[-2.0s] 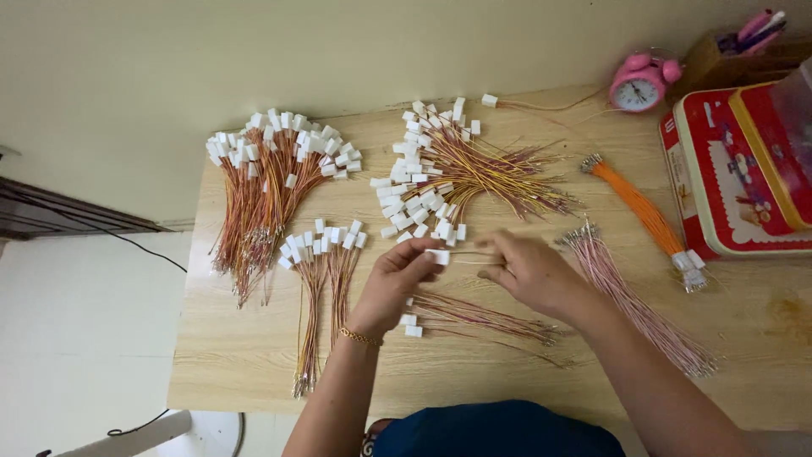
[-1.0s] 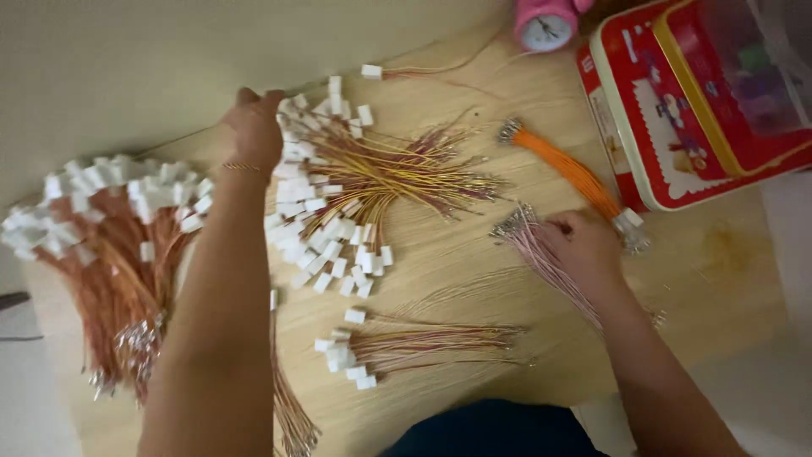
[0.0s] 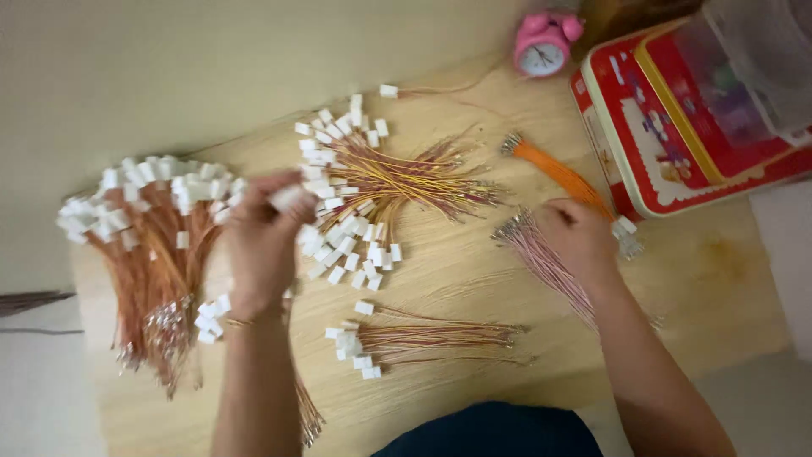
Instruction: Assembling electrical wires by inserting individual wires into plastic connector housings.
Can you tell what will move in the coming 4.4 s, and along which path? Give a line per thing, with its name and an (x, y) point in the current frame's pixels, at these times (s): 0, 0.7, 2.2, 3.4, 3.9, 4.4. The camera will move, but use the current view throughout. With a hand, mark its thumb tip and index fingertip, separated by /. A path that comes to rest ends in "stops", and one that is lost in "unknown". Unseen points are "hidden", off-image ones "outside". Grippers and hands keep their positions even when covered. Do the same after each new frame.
white connector with wires: (287, 198) (326, 313) (357, 332) (357, 320) (346, 317) (346, 317)
single pink wire: hidden (413, 312) (384, 328) hidden hidden hidden
left hand: (309, 202)/(298, 181) (328, 304)/(334, 276) (346, 316)/(356, 288) (357, 306)/(353, 301) (321, 208)/(320, 193) (340, 130)/(345, 110)
right hand: (540, 215)/(545, 209) (424, 315)/(423, 313) (390, 323)/(401, 325) (522, 235)/(525, 228) (530, 231)/(533, 227) (550, 217)/(552, 208)

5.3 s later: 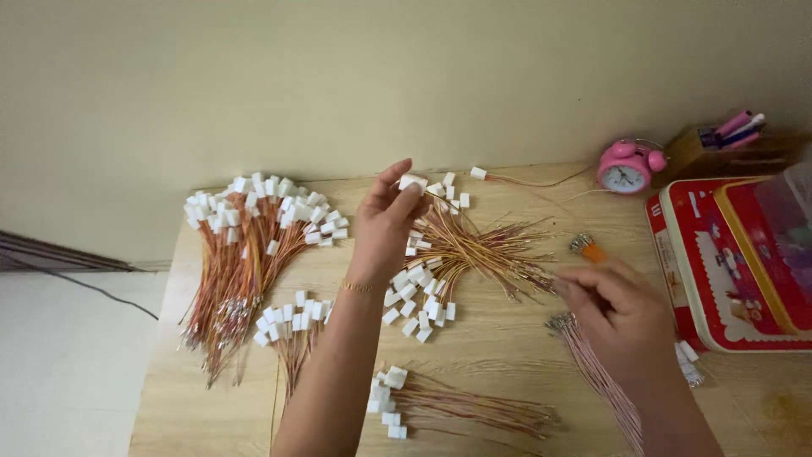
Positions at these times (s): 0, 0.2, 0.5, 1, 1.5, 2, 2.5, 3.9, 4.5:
white connector with wires: (412, 184) (405, 227) (397, 283) (411, 309) (417, 321) (421, 334) (433, 337) (444, 339) (445, 341)
single pink wire: (553, 277) (515, 284) (465, 322) (456, 343) (462, 349) (465, 353) (467, 357) (469, 365) (472, 370)
left hand: (414, 190)/(410, 163) (395, 236)/(397, 209) (386, 297)/(389, 268) (392, 318)/(393, 284) (392, 325)/(407, 301) (406, 341)/(411, 311) (419, 345)/(424, 314) (431, 347)/(440, 314) (429, 342)/(438, 320)
right hand: (561, 290)/(558, 276) (526, 297)/(523, 281) (478, 330)/(470, 313) (470, 339)/(467, 342) (477, 347)/(480, 353) (486, 344)/(487, 358) (485, 343)/(487, 362) (486, 358)/(484, 373) (479, 362)/(478, 375)

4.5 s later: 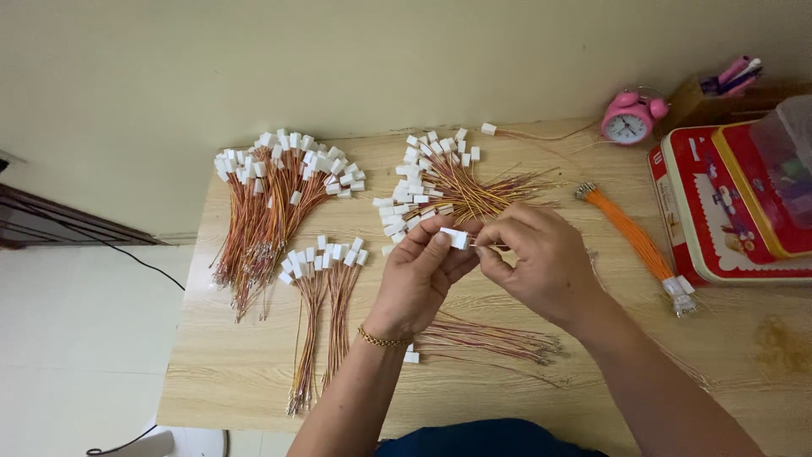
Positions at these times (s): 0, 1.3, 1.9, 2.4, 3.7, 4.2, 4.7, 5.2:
white connector with wires: (454, 239) (456, 237) (455, 242) (455, 244) (394, 293) hidden hidden hidden
white connector with wires: hidden hidden hidden hidden hidden hidden (479, 99) (417, 213)
left hand: (441, 236)/(448, 220) (438, 237)/(447, 220) (441, 238)/(448, 221) (443, 238)/(451, 222) (402, 236)/(401, 228) (467, 139)/(463, 128) (488, 101)/(488, 83) (414, 212)/(410, 201)
right hand: (484, 241)/(484, 248) (495, 234)/(492, 245) (483, 249)/(488, 257) (478, 249)/(484, 255) (535, 299)/(529, 293) (619, 275)/(626, 276) (606, 274)/(612, 274) (623, 274)/(622, 275)

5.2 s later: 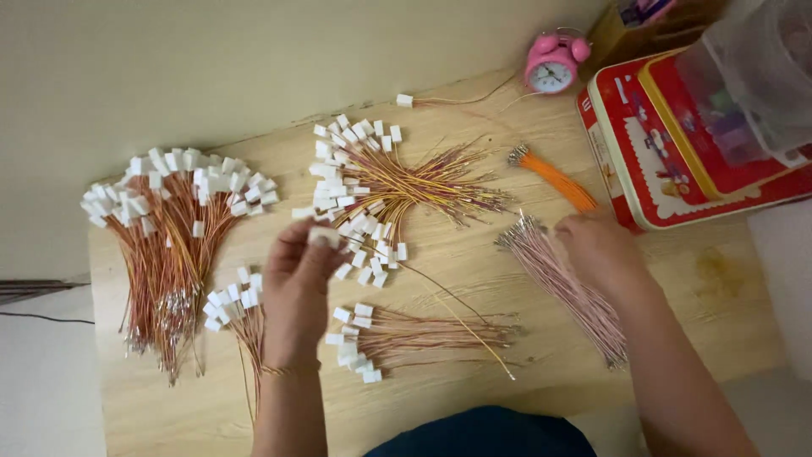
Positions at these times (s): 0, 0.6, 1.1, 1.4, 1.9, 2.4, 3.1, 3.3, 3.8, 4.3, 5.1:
white connector with wires: (324, 237) (338, 298) (358, 291) (373, 275) (357, 308) (362, 317) (362, 323) (360, 324) (378, 327) (345, 308) hidden
single pink wire: hidden hidden (555, 231) (509, 265) (387, 347) (405, 344) (401, 348) (402, 346) (396, 342) hidden hidden
left hand: (318, 239)/(312, 224) (332, 301)/(331, 283) (343, 293)/(348, 278) (357, 282)/(363, 261) (343, 321)/(340, 291) (340, 319)/(341, 299) (347, 329)/(341, 297) (345, 329)/(341, 299) (366, 330)/(367, 306) (339, 310)/(349, 296) (419, 385)/(421, 380)
right hand: (561, 239)/(561, 238) (521, 257)/(527, 248) (560, 239)/(562, 233) (518, 262)/(520, 253) (396, 345)/(398, 349) (417, 336)/(419, 348) (423, 336)/(418, 354) (423, 338)/(423, 351) (410, 336)/(409, 345) (443, 309)/(447, 302) (440, 339)/(447, 334)

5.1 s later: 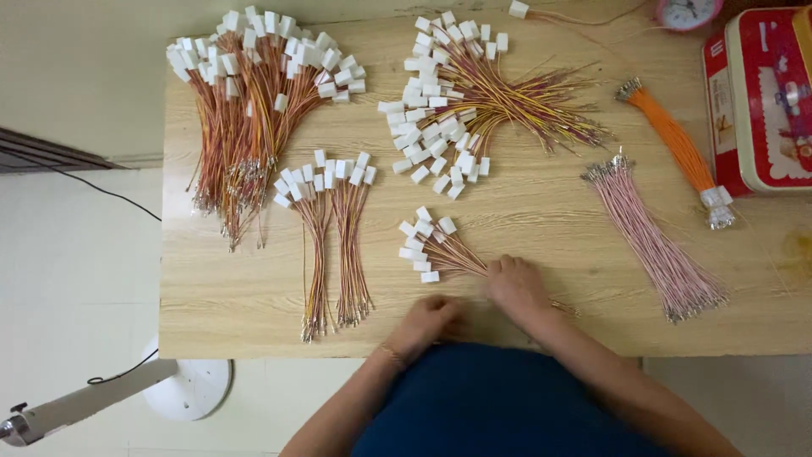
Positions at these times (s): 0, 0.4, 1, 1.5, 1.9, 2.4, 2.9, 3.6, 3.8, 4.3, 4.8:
white connector with wires: hidden hidden hidden hidden hidden hidden hidden (423, 39) outside (433, 85) (477, 132)
small bundle of wired connectors: (469, 261) (436, 267) (288, 223) (305, 249) (340, 243) stops
left hand: (468, 308)/(466, 308) (464, 269)/(458, 277) (295, 217)/(303, 226) (327, 255)/(308, 270) (370, 191)/(352, 191) (417, 151)/(406, 140) (420, 79)/(421, 63) (415, 42)/(418, 33) outside (424, 86)/(431, 66) (475, 142)/(479, 115)
right hand: (491, 274)/(497, 272) (459, 302)/(462, 309) (441, 325)/(437, 303) (480, 287)/(474, 269) (552, 215)/(551, 205) (642, 223)/(641, 216) (634, 213)/(638, 208) (664, 180)/(667, 183) (656, 174)/(656, 175) (634, 180)/(640, 182) (643, 179)/(643, 185)

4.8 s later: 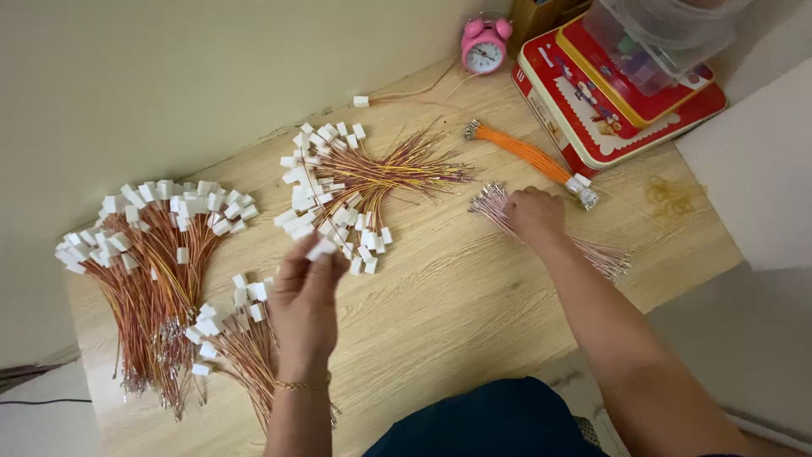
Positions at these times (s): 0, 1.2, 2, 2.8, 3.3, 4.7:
white connector with wires: (321, 250) (354, 250) (354, 253) (363, 253) (364, 262) (364, 336)
single pink wire: hidden (385, 252) (385, 256) (385, 253) (376, 266) hidden
left hand: (323, 259)/(316, 236) (334, 259)/(341, 232) (335, 260)/(347, 235) (348, 263)/(354, 237) (355, 267)/(359, 250) (303, 148)/(295, 139)
right hand: (511, 205)/(515, 208) (394, 250)/(393, 249) (397, 243)/(399, 252) (397, 247)/(400, 253) (379, 260)/(389, 260) (513, 210)/(518, 209)

